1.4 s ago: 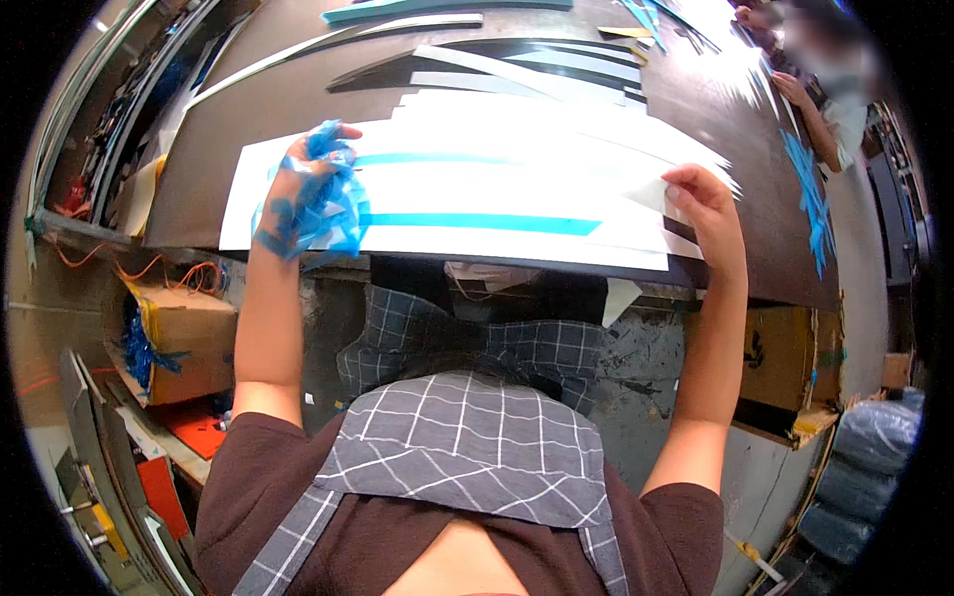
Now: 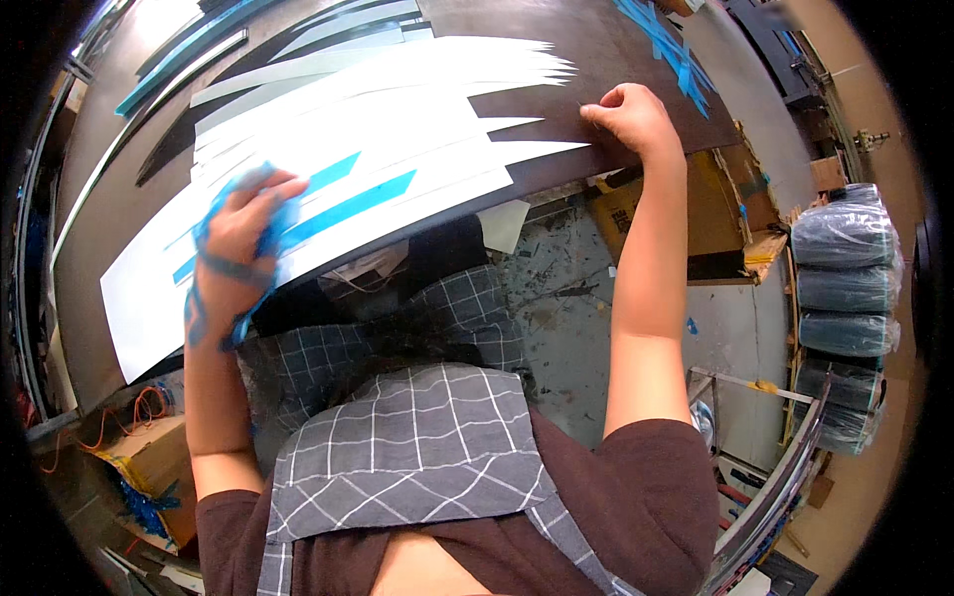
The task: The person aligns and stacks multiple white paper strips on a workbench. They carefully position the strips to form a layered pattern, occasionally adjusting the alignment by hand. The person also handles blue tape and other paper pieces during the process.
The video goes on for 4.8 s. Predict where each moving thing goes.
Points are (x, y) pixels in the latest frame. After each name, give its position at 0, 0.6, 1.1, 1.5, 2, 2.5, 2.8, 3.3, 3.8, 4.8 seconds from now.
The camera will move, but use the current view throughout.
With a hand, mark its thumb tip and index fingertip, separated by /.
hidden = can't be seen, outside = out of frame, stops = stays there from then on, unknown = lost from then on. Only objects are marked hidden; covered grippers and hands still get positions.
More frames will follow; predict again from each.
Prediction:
crumpled wad of blue tape: (250, 246) (326, 217) (327, 217) (326, 216) (69, 402) (361, 214) (363, 215) (365, 214) (368, 214) (196, 331)
blue tape strip: (310, 183) (310, 183) (262, 248) (259, 247) (73, 223) hidden hidden hidden hidden hidden
blue tape strip: (303, 232) (303, 232) (303, 232) (303, 232) (303, 232) (303, 232) (303, 232) (303, 232) (275, 270) hidden
pointed white paper strip: (350, 167) (350, 167) (396, 159) (393, 160) (367, 144) hidden hidden hidden hidden hidden
pointed white paper strip: (365, 201) (365, 201) (365, 201) (365, 201) (365, 201) (451, 186) (448, 185) (450, 184) (441, 184) (364, 134)
small metal blade: hidden (410, 133) (391, 161) (389, 164) (441, 109) (462, 168) (456, 165) (456, 163) (454, 170) hidden
left hand: (271, 219)/(300, 187) (340, 219)/(376, 175) (345, 228)/(381, 180) (347, 225)/(382, 179) (53, 344)/(42, 341) (376, 243)/(421, 196) (370, 239)/(422, 200) (377, 245)/(418, 200) (387, 239)/(422, 198) (209, 288)/(189, 272)
right hand: (594, 112)/(605, 109) (434, 141)/(427, 130) (418, 167)/(407, 158) (421, 167)/(415, 163) (453, 114)/(460, 107) (475, 179)/(478, 165) (460, 180)/(467, 175) (455, 197)/(458, 185) (466, 178)/(468, 173) (580, 84)/(598, 67)

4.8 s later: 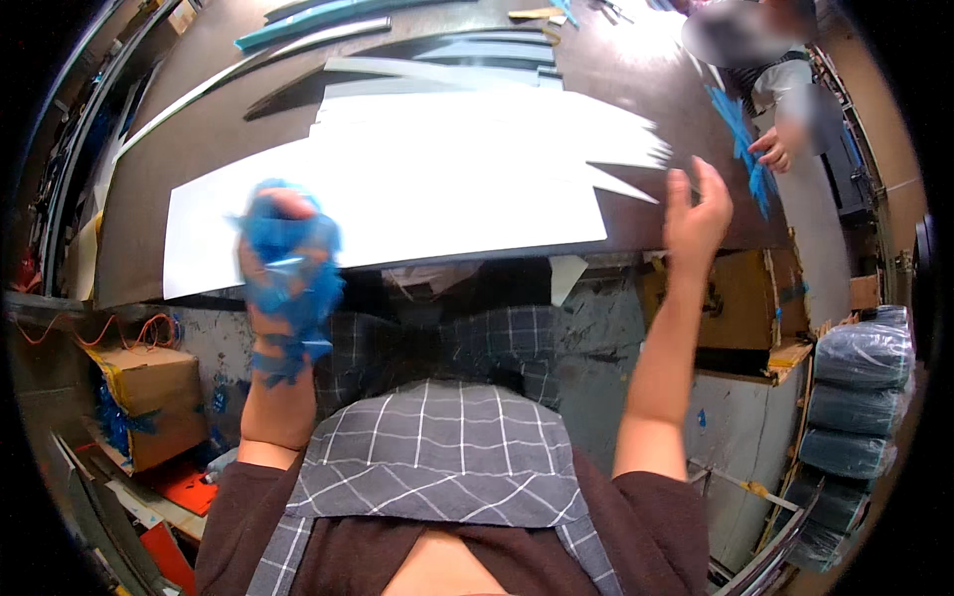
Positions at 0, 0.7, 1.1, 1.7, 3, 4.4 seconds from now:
crumpled wad of blue tape: (289, 276) (388, 238) (402, 199) (341, 261) hidden hidden
left hand: (319, 240)/(304, 218) (445, 234)/(437, 152) (438, 328)/(381, 185) (284, 225)/(333, 210) (255, 272)/(311, 200) (197, 56)/(182, 58)
right hand: (679, 171)/(696, 160) (432, 189)/(413, 186) (398, 157)/(385, 171) (367, 136)/(360, 209) (262, 250)/(228, 182) (521, 183)/(532, 170)

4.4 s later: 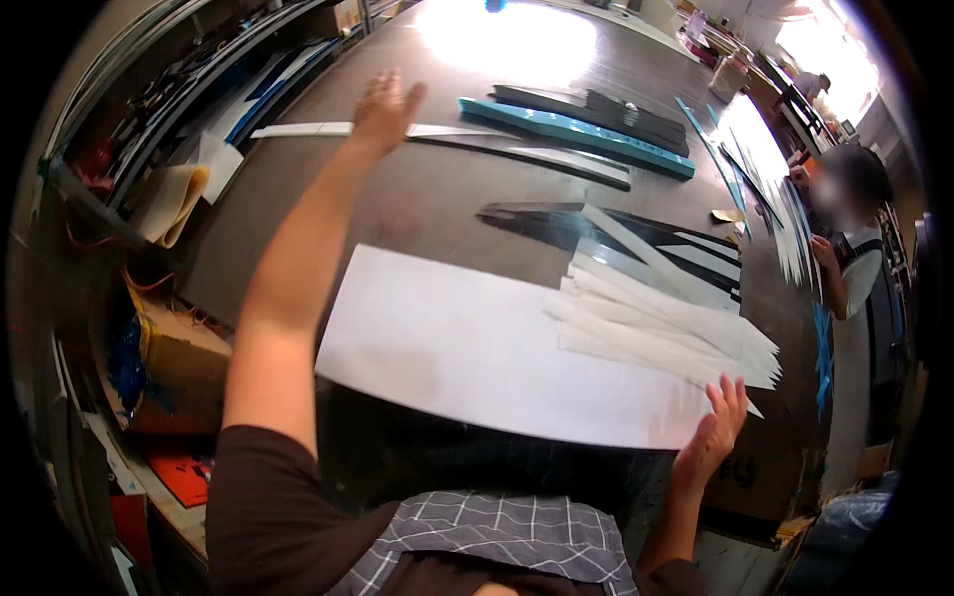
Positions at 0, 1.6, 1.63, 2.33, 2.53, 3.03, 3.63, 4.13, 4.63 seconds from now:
stack of white paper strips: (663, 325) (659, 288) (660, 287) (663, 287) (643, 276) (625, 262) stops
black pointed strip with notch: (604, 250) (604, 250) (604, 250) (604, 250) (604, 250) (604, 250) (601, 214) (618, 223) (627, 231)
left hand: (421, 88)/(390, 72) (600, 303)/(628, 246) (603, 303)/(627, 246) (615, 284)/(629, 259) (581, 271)/(591, 249) (542, 241)/(557, 203) (544, 213)/(559, 184) (580, 206)/(584, 190) (589, 223)/(595, 210)
right hand: (712, 413)/(707, 389) (687, 321)/(702, 282) (687, 320)/(702, 284) (693, 314)/(700, 301) (671, 297)/(674, 279) (665, 249)/(674, 230) (680, 241)/(685, 233) (708, 227)/(707, 230) (701, 251)/(729, 231)

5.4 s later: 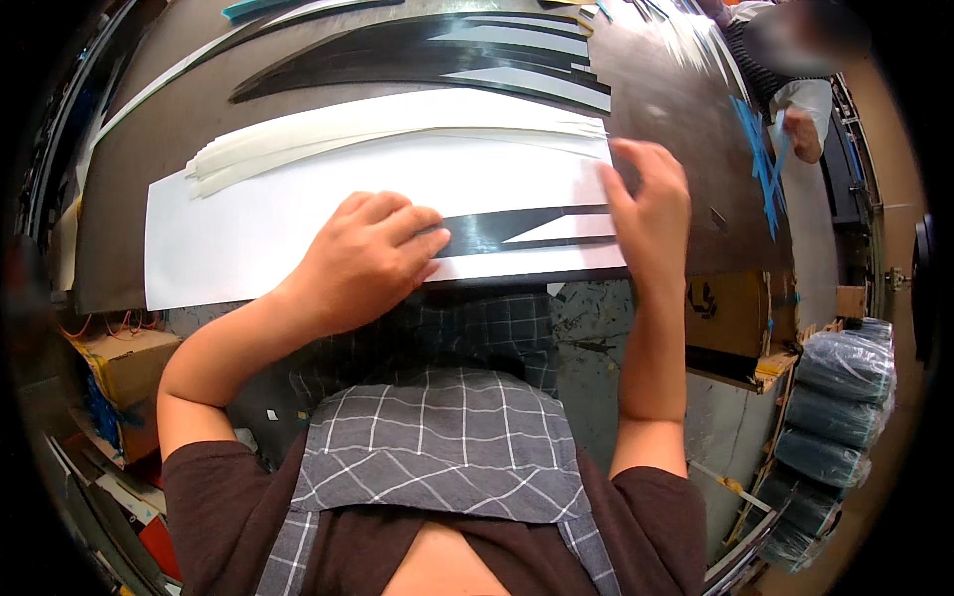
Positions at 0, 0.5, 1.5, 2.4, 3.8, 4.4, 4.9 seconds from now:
black pointed strip with notch: (484, 232) (542, 225) (542, 225) (542, 225) (542, 225) (532, 229) (571, 199)
pointed white paper strip: hidden (403, 131) (336, 250) (340, 249) (345, 248) (354, 242) (383, 201)
left hand: (420, 255)/(447, 229) (387, 223)/(422, 177) (280, 260)/(269, 248) (288, 254)/(275, 248) (323, 277)/(363, 256) (315, 277)/(348, 260) (372, 278)/(365, 218)
right hand: (607, 167)/(620, 145) (509, 130)/(517, 120) (393, 232)/(409, 220) (389, 232)/(414, 216) (391, 237)/(417, 212) (403, 326)/(434, 232) (462, 261)/(501, 187)

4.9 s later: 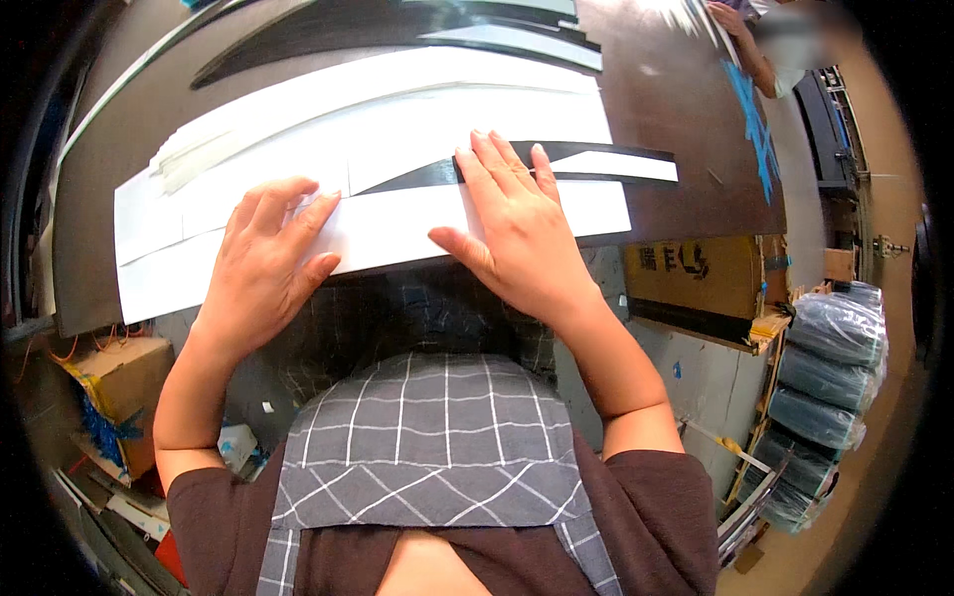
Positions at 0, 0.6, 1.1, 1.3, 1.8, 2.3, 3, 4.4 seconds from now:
black pointed strip with notch: (544, 159) (490, 149) stops
black pointed strip with notch: (417, 37) (414, 32) (443, 193) (444, 200) (458, 209) (394, 220) stops
pointed white paper strip: hidden hidden hidden hidden (365, 90) (332, 160) (319, 234) (317, 235)
left hand: (338, 259)/(326, 196) (343, 78)/(342, 41) (343, 227)/(379, 191) (364, 245)/(387, 214) (389, 284)/(418, 238) (252, 201)/(274, 134) (218, 259)/(206, 241) (224, 258)/(212, 252)
right hand: (431, 232)/(468, 151) (574, 50)/(595, 43) (656, 173)/(656, 171) (604, 144)/(613, 126) (472, 69)/(480, 54) (423, 181)/(422, 166) (353, 218)/(368, 198) (344, 219)/(366, 197)

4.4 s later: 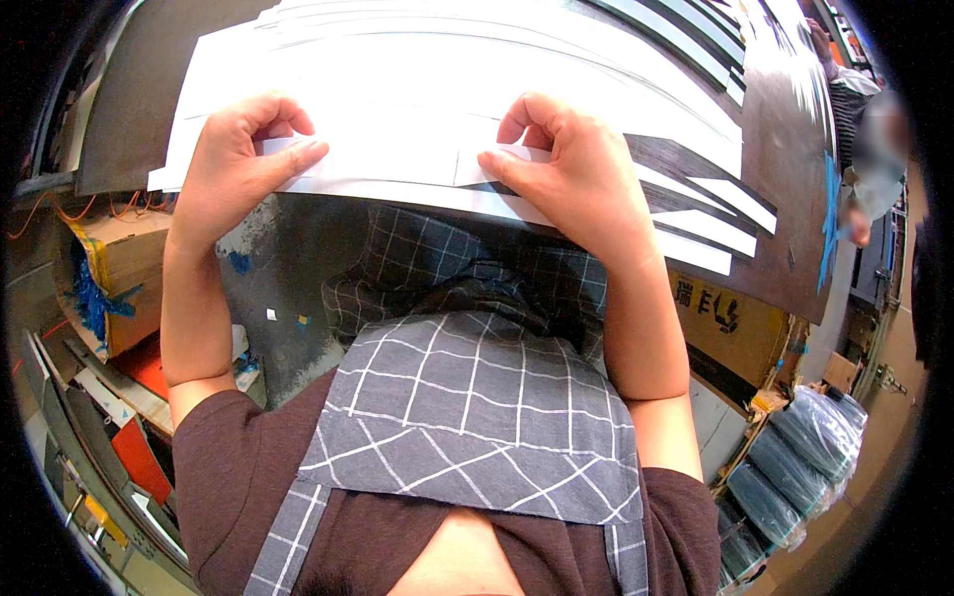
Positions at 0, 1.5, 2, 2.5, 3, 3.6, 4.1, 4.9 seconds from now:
black pointed strip with notch: (659, 200) (613, 193) (606, 195) (622, 201) (646, 143) (665, 136) stops
pointed white paper strip: (425, 161) (444, 162) (430, 169) (458, 176) (517, 95) (520, 72) stops
left hand: (316, 149)/(302, 139) (369, 199)/(420, 174) (348, 222)/(365, 181) (360, 180)/(380, 125) (432, 104)/(446, 56) outside outside outside
right hand: (485, 158)/(513, 144) (437, 267)/(480, 165) (511, 250)/(578, 167) (682, 229)/(692, 205) (707, 173)/(712, 148) (743, 69)/(725, 60) (707, 65)/(711, 41) (785, 22)/outside

